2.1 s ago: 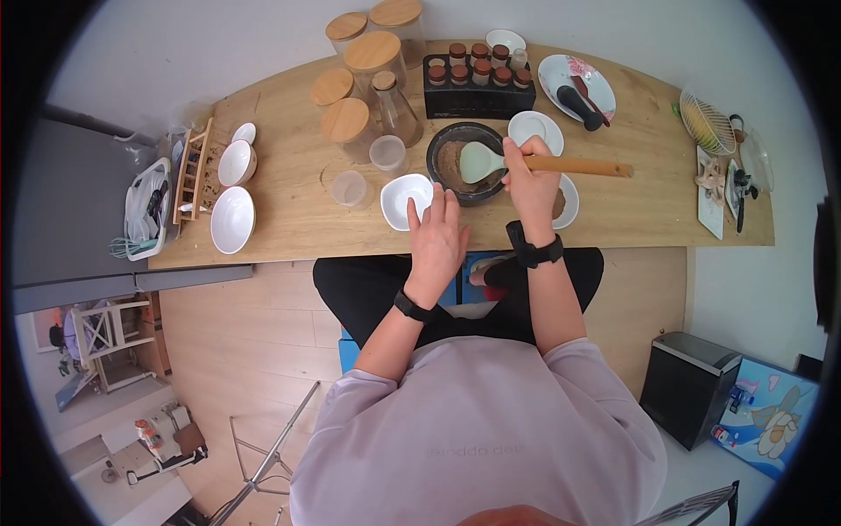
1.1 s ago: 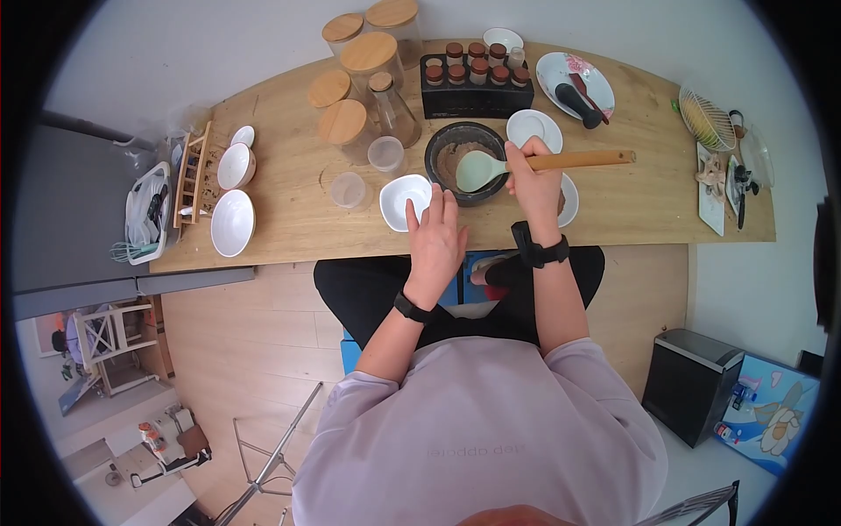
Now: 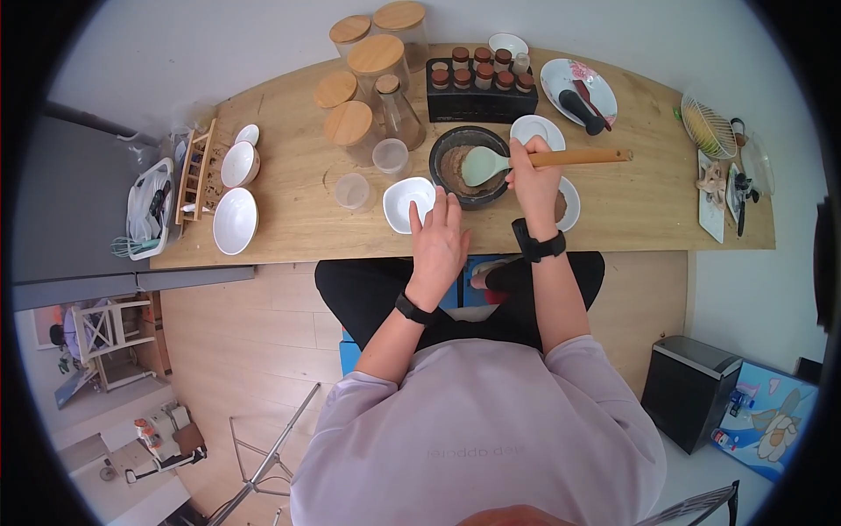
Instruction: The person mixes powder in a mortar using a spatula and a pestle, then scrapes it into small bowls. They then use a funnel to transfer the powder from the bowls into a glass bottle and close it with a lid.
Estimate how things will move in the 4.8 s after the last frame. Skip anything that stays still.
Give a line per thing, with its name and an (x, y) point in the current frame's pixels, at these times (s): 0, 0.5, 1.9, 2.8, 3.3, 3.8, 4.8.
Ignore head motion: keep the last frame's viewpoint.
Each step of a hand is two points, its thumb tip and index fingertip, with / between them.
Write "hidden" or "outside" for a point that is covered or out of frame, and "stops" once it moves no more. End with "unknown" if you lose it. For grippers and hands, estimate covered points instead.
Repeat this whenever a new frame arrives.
green spatula with wooden handle: (543, 159) (554, 163) (550, 166) (547, 164) (536, 164) (561, 165) (561, 162)

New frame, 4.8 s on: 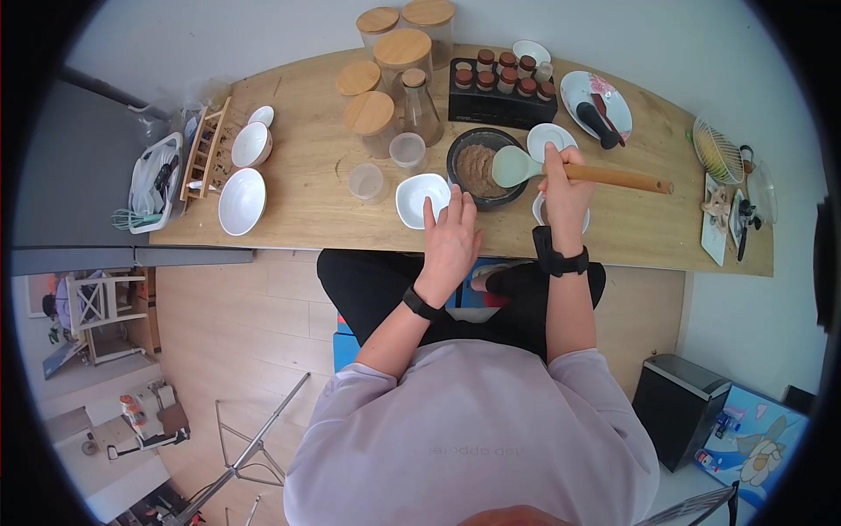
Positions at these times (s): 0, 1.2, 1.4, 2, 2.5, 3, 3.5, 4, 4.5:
green spatula with wooden handle: (578, 172) (570, 170) (579, 175) (568, 177) (561, 169) (561, 179) (552, 174) (561, 191) (556, 172)
right hand: (544, 145)/(550, 174) (538, 148)/(545, 173) (543, 149)/(550, 174) (531, 148)/(538, 174) (529, 146)/(534, 171) (526, 149)/(530, 175) (524, 147)/(526, 172) (522, 159)/(529, 184) (518, 155)/(529, 170)

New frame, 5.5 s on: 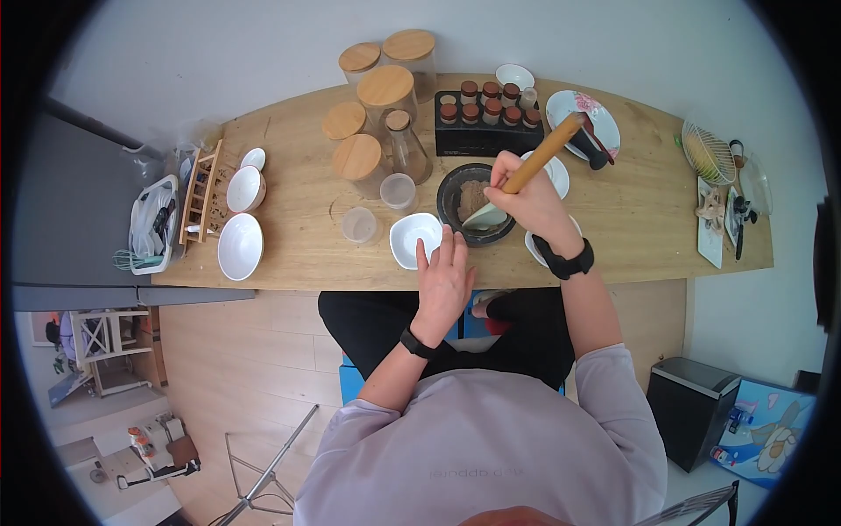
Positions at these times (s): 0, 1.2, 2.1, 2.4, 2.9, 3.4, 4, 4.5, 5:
green spatula with wooden handle: (522, 175) (534, 186) (542, 193) (547, 193) (524, 186) (529, 161) (538, 174) (530, 161) (524, 166)
right hand: (489, 188)/(502, 184) (500, 175)/(513, 189) (502, 181)/(517, 191) (498, 183)/(517, 196) (484, 182)/(515, 190) (487, 163)/(523, 185) (504, 159)/(525, 194) (491, 149)/(511, 181) (486, 154)/(506, 185)

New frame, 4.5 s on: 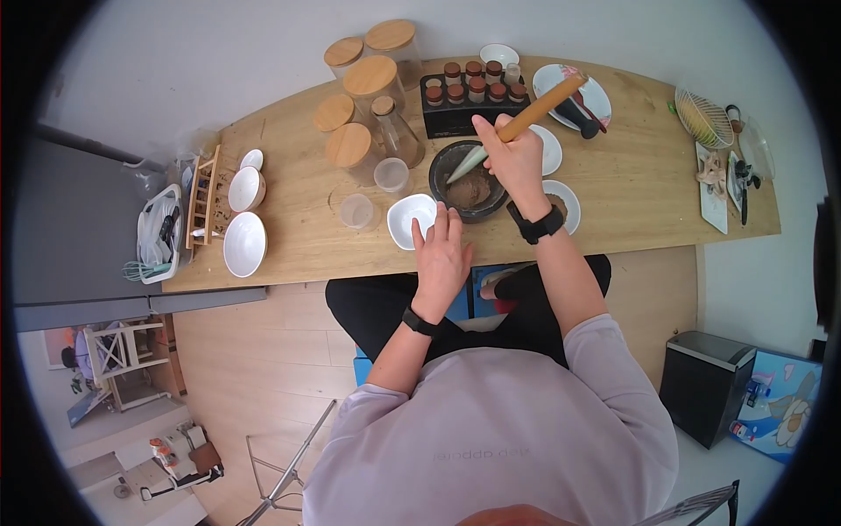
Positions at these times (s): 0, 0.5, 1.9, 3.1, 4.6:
green spatula with wooden handle: (513, 129) (507, 135) (512, 164) (523, 186) (532, 153)
right hand: (472, 121)/(496, 151) (468, 127)/(492, 155) (475, 168)/(496, 172) (494, 175)/(506, 180) (496, 135)/(508, 163)

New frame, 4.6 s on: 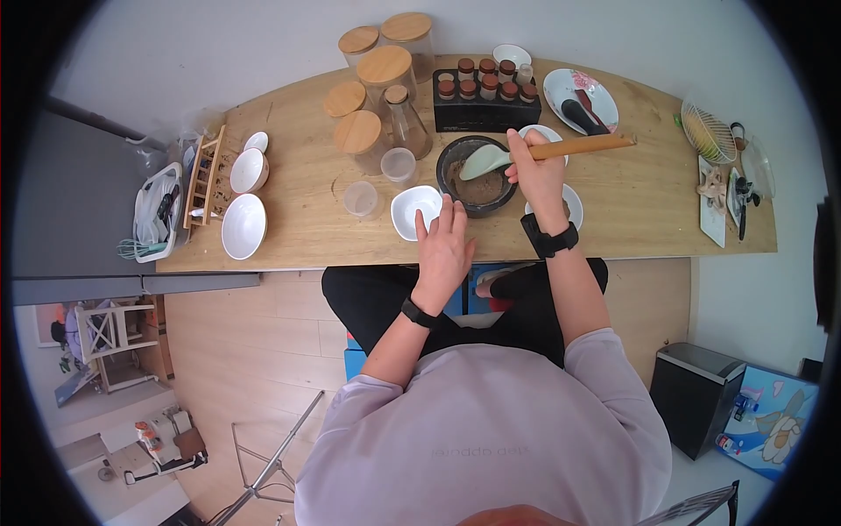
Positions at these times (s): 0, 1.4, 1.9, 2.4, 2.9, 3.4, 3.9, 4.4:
green spatula with wooden handle: (543, 151) (544, 161) (547, 156) (553, 185) (546, 186) (561, 180) (546, 170) (516, 200)
left hand: (468, 243)/(458, 204) (468, 241)/(458, 203) (467, 243)/(458, 205) (458, 214)/(440, 157) (458, 214)/(444, 137) (454, 204)/(437, 129) (456, 203)/(435, 130) (462, 206)/(430, 134)
right hand: (508, 132)/(518, 160) (508, 148)/(520, 170) (502, 137)/(515, 160) (518, 165)/(524, 168) (507, 180)/(508, 182) (520, 175)/(521, 177) (521, 158)/(526, 161) (502, 179)/(508, 185)

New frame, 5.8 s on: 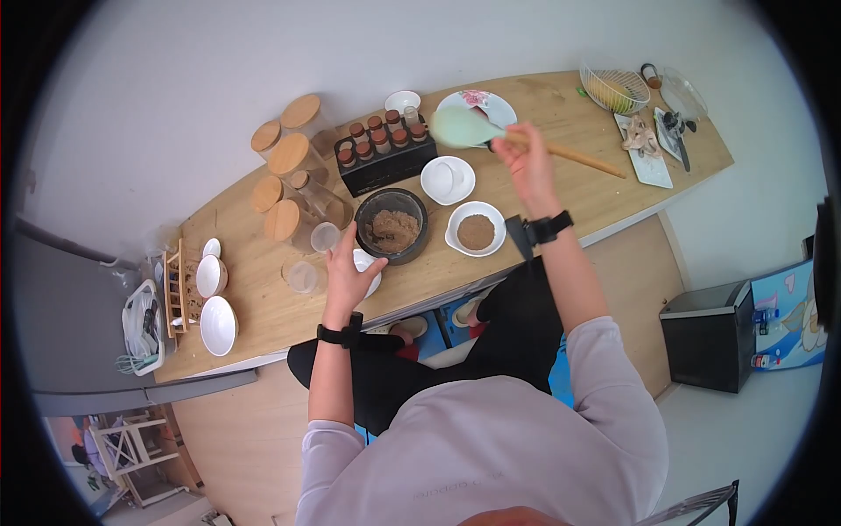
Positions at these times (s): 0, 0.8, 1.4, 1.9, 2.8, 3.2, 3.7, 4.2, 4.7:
tapered glass bottle with wooden lid: (325, 201) (325, 201) (325, 201) (325, 201) (325, 200) (288, 196) (374, 252) (369, 287) (427, 308)
left hand: (384, 264)/(353, 224) (341, 307)/(322, 291) (315, 269)/(300, 251) (302, 201)/(289, 181) (312, 181)/(297, 182) (244, 187)/(238, 188) (305, 239)/(304, 235) (363, 272)/(349, 258) (437, 307)/(424, 292)
right hand: (524, 126)/(513, 127) (546, 126)/(540, 128) (550, 157)/(542, 157) (557, 240)/(552, 239) (480, 277)/(475, 278) (455, 262)/(451, 259) (419, 248)/(416, 217) (409, 276)/(392, 267) (402, 315)/(417, 289)

